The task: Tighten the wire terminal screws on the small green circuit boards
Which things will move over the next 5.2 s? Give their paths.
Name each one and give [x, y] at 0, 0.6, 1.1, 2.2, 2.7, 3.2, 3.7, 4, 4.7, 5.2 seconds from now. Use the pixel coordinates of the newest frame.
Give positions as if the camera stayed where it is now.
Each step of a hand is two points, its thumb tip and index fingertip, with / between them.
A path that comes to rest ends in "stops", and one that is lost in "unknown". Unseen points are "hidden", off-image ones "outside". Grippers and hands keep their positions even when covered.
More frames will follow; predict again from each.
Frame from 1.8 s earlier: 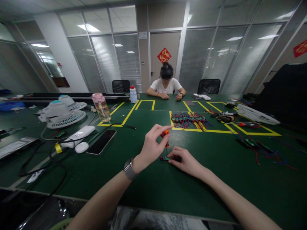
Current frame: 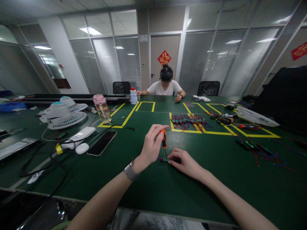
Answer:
left hand: [164, 132]/[169, 129] [167, 135]/[171, 128] [168, 136]/[172, 128] [170, 138]/[172, 133] [170, 138]/[172, 133] [170, 138]/[174, 133] [172, 140]/[175, 133] [172, 140]/[176, 133] [172, 140]/[174, 134] [168, 137]/[173, 132]

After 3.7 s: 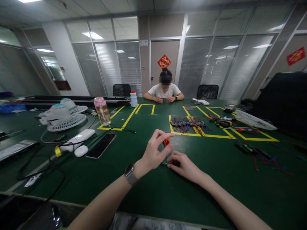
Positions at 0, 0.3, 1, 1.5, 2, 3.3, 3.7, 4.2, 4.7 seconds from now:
left hand: [171, 143]/[174, 136] [171, 143]/[175, 136] [171, 143]/[173, 137] [167, 140]/[172, 135] [165, 138]/[170, 131] [166, 139]/[172, 132] [170, 141]/[171, 136] [168, 139]/[172, 131] [166, 137]/[169, 129]

